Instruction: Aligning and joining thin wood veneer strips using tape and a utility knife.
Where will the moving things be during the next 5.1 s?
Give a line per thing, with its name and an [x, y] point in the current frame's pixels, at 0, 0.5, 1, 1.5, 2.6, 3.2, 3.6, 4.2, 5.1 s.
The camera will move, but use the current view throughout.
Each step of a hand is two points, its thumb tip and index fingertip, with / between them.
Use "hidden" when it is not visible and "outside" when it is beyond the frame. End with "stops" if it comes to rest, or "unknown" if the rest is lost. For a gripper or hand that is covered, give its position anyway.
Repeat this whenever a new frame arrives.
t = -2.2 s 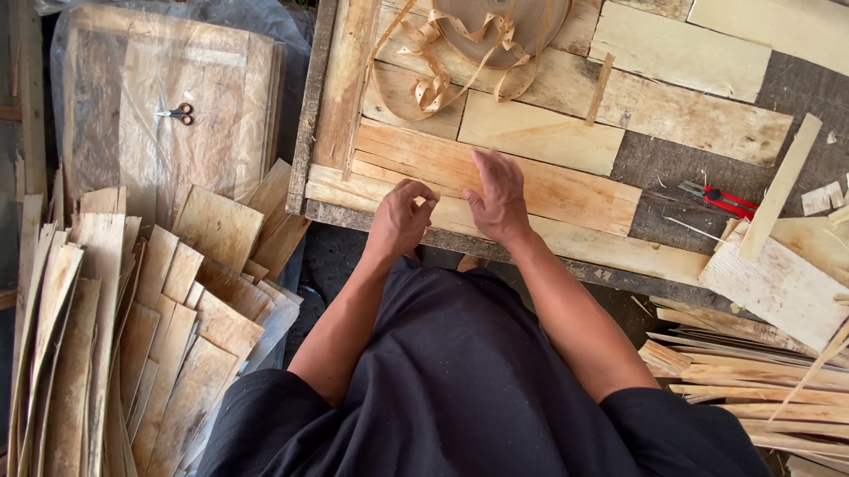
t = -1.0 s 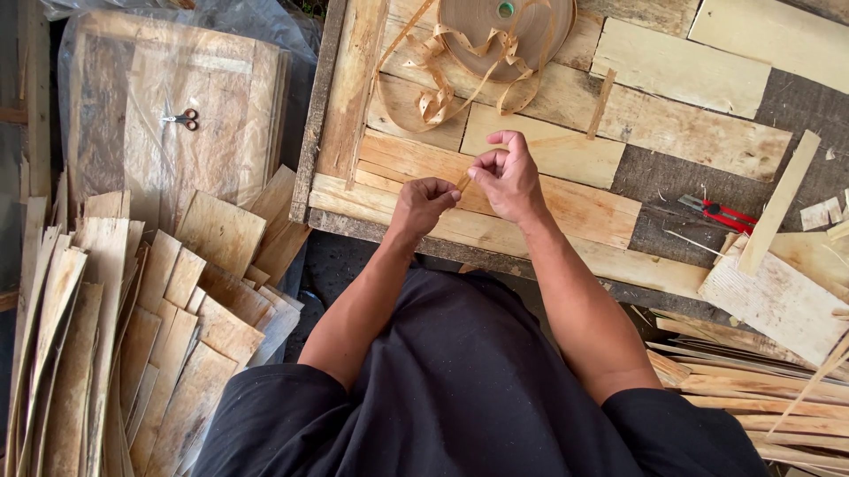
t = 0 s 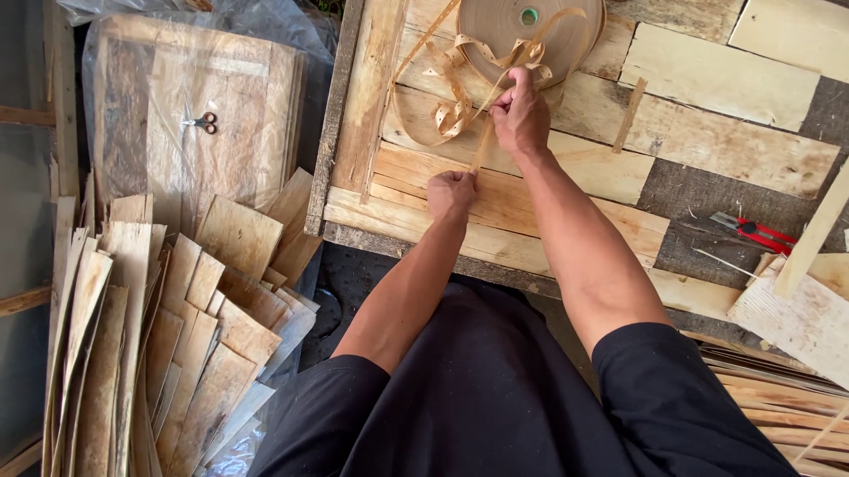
thin piece of brown paper tape: hidden hidden hidden hidden hidden hidden [413, 214] [389, 218] [368, 207]
left hand: [477, 170]/[475, 186] [477, 169]/[473, 184] [476, 170]/[471, 183] [476, 172]/[467, 181] [474, 180]/[473, 197] [500, 201]/[495, 204] [421, 218]/[415, 214] [393, 228]/[392, 224] [372, 219]/[348, 189]
right hand: [492, 106]/[511, 75] [492, 106]/[511, 71] [489, 105]/[508, 73] [505, 93]/[512, 75] [476, 183]/[514, 94] [476, 177]/[513, 98] [514, 120]/[501, 112] [521, 98]/[509, 107] [371, 211]/[363, 179]

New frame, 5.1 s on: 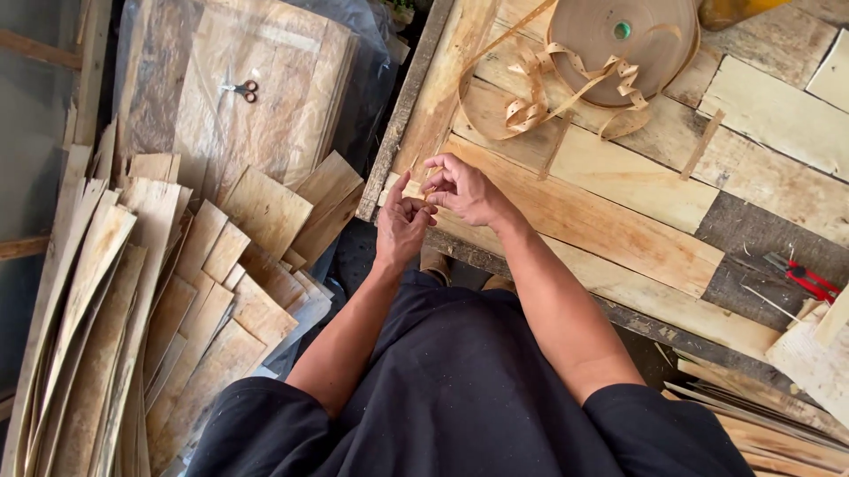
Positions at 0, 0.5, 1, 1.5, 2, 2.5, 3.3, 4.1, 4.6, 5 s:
thin piece of brown paper tape: [426, 193] [387, 169] [382, 162] [382, 161] [386, 171] [411, 165] [462, 153] outside outside outside
left hand: [428, 207]/[408, 172] [389, 167]/[391, 177] [380, 166]/[381, 178] [384, 171]/[369, 181] [384, 175]/[371, 182] [397, 189]/[394, 187] [465, 168]/[457, 156] [568, 5]/outside outside outside
right hand: [431, 198]/[428, 164] [391, 161]/[389, 141] [383, 153]/[385, 133] [386, 156]/[401, 126] [381, 171]/[403, 121] [382, 148]/[404, 144] [472, 160]/[464, 141] [570, 8]/outside outside outside

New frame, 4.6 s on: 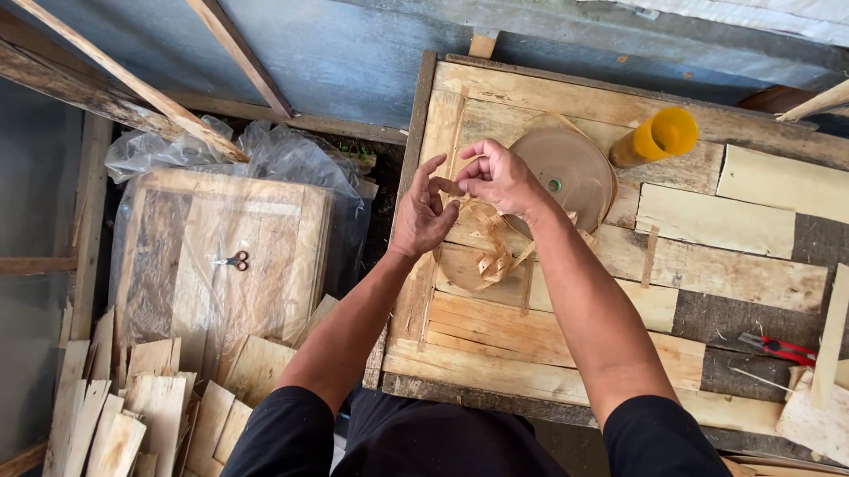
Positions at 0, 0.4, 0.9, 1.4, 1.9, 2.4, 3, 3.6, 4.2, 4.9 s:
thin piece of brown paper tape: [462, 172] [462, 159] [458, 151] [436, 124] [433, 121] [434, 118] [433, 118] [433, 121] [429, 120] hidden
left hand: [457, 205]/[439, 156] [450, 209]/[425, 145] [441, 197]/[449, 151] [449, 200]/[442, 163] stops
right hand: [463, 183]/[463, 158] [462, 161]/[474, 149] [461, 149]/[477, 135] [451, 88]/[441, 60] [450, 86]/[427, 55] [447, 80]/[430, 51] [451, 79]/[430, 54] [434, 56]/[439, 34] [431, 79]/[453, 62] [422, 115]/[437, 80]

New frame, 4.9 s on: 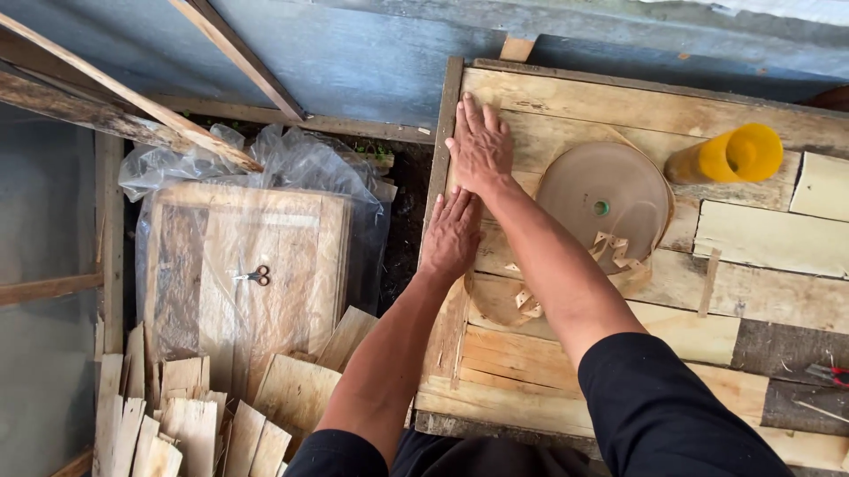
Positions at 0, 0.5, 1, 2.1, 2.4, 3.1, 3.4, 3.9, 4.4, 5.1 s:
long curly tail of the brown tape roll: [528, 302] [528, 302] [528, 302] [528, 302] [528, 302] [525, 284] [534, 346] [524, 364] [468, 380] [513, 393]
left hand: [481, 237]/[474, 193] [479, 238]/[473, 198] [478, 234]/[466, 190] [425, 387]/[420, 360] [457, 349]/[452, 353] [492, 274]/[492, 269] [507, 323]/[518, 315] [493, 323]/[509, 362] [443, 321]/[460, 325] [444, 325]/[475, 321]
right hand: [449, 141]/[464, 102] [461, 123]/[475, 88] [441, 155]/[452, 127] [594, 413]/[613, 382] [608, 421]/[621, 394] [619, 413]/[623, 390] [563, 348]/[577, 308] [533, 355]/[547, 290] [579, 331]/[592, 298] [587, 310]/[589, 289]

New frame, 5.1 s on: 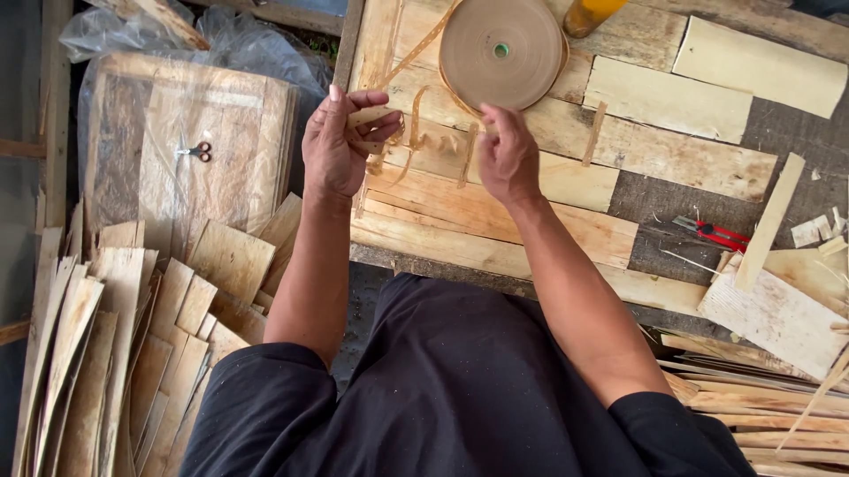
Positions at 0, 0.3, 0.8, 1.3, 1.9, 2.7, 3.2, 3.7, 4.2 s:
long curly tail of the brown tape roll: [385, 143] [416, 129] [434, 113] [415, 119] [404, 143] [437, 158] [457, 166] [456, 170] [397, 182]
left hand: [329, 91]/[363, 98] [415, 89]/[421, 100] [422, 165]/[422, 140] [431, 153]/[435, 155] [421, 161]/[418, 173] [450, 212]/[454, 186] [470, 202]/[465, 202] [465, 198]/[468, 202] [409, 156]/[404, 142]
right hand: [493, 130]/[491, 103] [420, 138]/[453, 65] [452, 93]/[445, 85] [431, 94]/[424, 90] [432, 193]/[444, 142] [451, 213]/[451, 209] [494, 198]/[489, 188] [481, 207]/[486, 210] [525, 219]/[517, 207]

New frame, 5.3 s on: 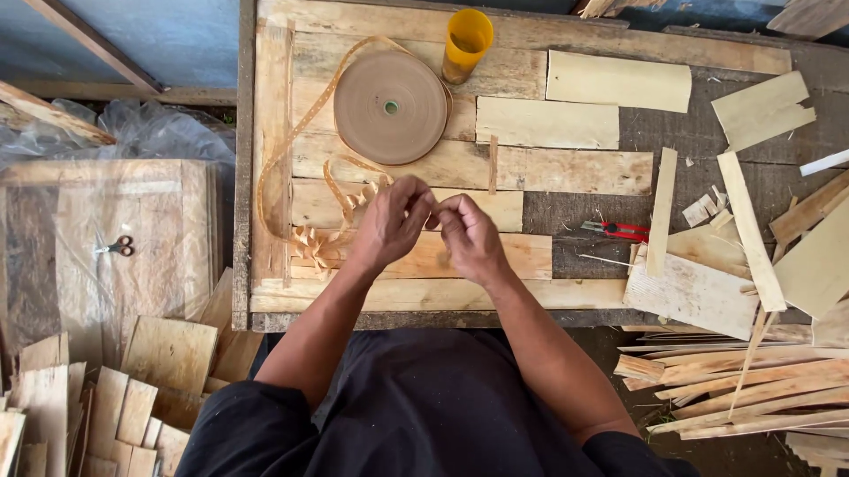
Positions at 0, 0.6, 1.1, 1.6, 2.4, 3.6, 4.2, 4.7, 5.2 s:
curled length of brown paper tape: [435, 219] [496, 181] [372, 173] [438, 288] [453, 276] [484, 238] [521, 180] [505, 217] hidden
wide pale veneer sheet: [618, 82] [618, 82] [618, 82] [619, 48] [629, 45] [625, 44] [636, 46] [627, 54] [626, 55]
left hand: [430, 196]/[424, 201] [480, 138]/[482, 145] [376, 139]/[379, 148] [400, 241]/[404, 244] [427, 232]/[430, 234] [460, 210]/[456, 207] [508, 142]/[473, 102] [482, 184]/[474, 171] [548, 116]/[547, 116]
right hand: [434, 222]/[435, 214] [508, 210]/[506, 215] [546, 191]/[543, 194] [529, 72]/[545, 23] [539, 67]/[547, 25] [563, 56]/[586, 20] [531, 86]/[527, 70] [640, 71]/[699, 60] [643, 84]/[700, 68]

